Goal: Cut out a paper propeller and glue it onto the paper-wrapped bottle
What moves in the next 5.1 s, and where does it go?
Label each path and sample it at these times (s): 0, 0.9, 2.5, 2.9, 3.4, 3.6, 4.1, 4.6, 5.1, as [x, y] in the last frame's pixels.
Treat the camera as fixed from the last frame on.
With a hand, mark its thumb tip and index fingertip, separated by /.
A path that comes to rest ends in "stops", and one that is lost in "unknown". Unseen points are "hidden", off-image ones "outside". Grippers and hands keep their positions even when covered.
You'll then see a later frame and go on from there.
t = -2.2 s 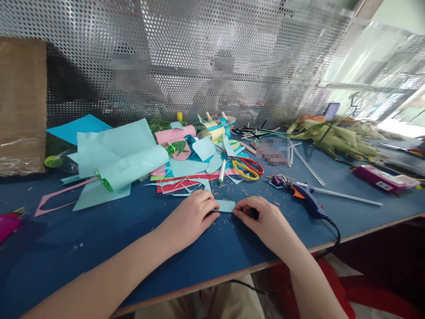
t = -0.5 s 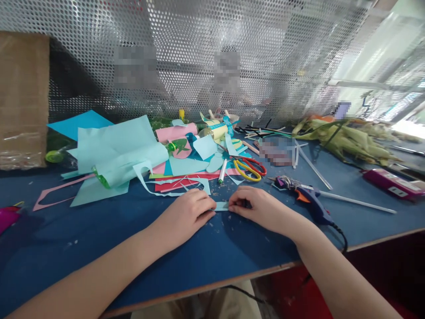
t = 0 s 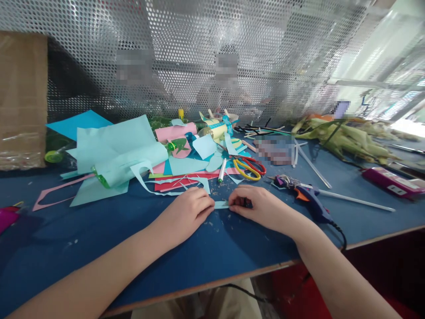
small light blue paper piece rolled into a tube: [221, 205] [218, 204] [221, 212] [219, 215] stops
blue hot glue gun: [307, 195] [307, 195] [313, 185] [255, 187] [263, 183] [256, 190] [244, 190] stops
right hand: [234, 206]/[231, 209] [233, 205]/[231, 206] [298, 190]/[302, 189] [256, 201]/[251, 191] [261, 198]/[265, 204] [254, 204]/[259, 209] [244, 201]/[246, 199] [243, 201]/[244, 196] [243, 201]/[246, 200]

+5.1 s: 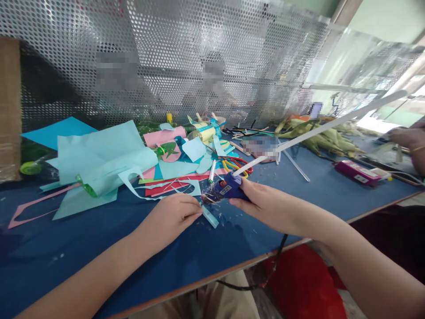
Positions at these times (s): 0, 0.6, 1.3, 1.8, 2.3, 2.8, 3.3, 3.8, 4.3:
blue hot glue gun: [228, 188] [228, 185] [234, 192] [240, 199] [245, 202] [293, 177] [286, 179] [282, 189] [282, 189]
right hand: [231, 199]/[234, 199] [228, 198]/[233, 197] [238, 206]/[242, 203] [248, 215]/[247, 208] [253, 218]/[253, 214] [289, 179]/[286, 188] [281, 183]/[290, 192] [224, 222]/[223, 224] [216, 222]/[215, 226]

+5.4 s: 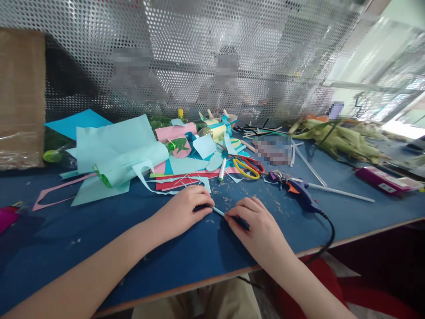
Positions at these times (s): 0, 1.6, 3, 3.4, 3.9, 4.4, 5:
small light blue paper piece rolled into a tube: [218, 212] [202, 192] hidden hidden hidden hidden hidden
green bottle wrapped in light blue paper: [133, 164] [133, 164] [182, 167] [183, 170] [185, 165] stops
left hand: [212, 208]/[214, 210] [202, 193]/[206, 194] [176, 162]/[174, 156] [173, 167]/[172, 158] [187, 182]/[180, 159] [183, 181]/[181, 160] [177, 178]/[177, 159]

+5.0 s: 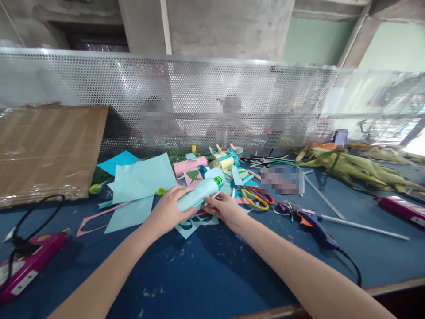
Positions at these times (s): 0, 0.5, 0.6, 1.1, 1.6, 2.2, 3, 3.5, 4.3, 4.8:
left hand: [194, 207]/[194, 190] [194, 207]/[193, 190] [194, 207]/[193, 189] [194, 207]/[194, 190] [197, 213]/[192, 188] [195, 218]/[193, 188] [193, 209]/[190, 189] [194, 208]/[191, 188] [191, 208]/[189, 188] [185, 210]/[185, 188]
right hand: [203, 197]/[210, 197] [201, 198]/[209, 197] [202, 198]/[209, 197] [202, 198]/[210, 198] [201, 199]/[211, 198] [200, 201]/[209, 199] [200, 198]/[210, 198] [215, 183]/[216, 188] [241, 179]/[243, 175] [235, 181]/[236, 175]

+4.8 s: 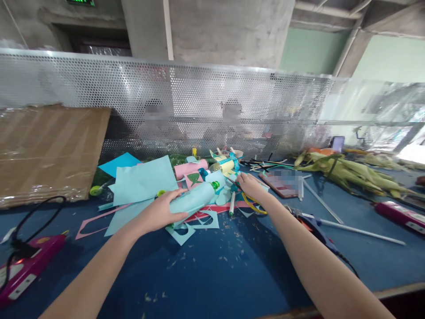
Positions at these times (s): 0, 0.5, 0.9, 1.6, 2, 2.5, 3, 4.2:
right hand: [235, 184]/[236, 179] [231, 184]/[232, 178] [241, 177]/[243, 173] [202, 211]/[199, 209] [200, 207]/[195, 206] [200, 205]/[195, 204] [202, 201]/[203, 198] [244, 187]/[247, 193]

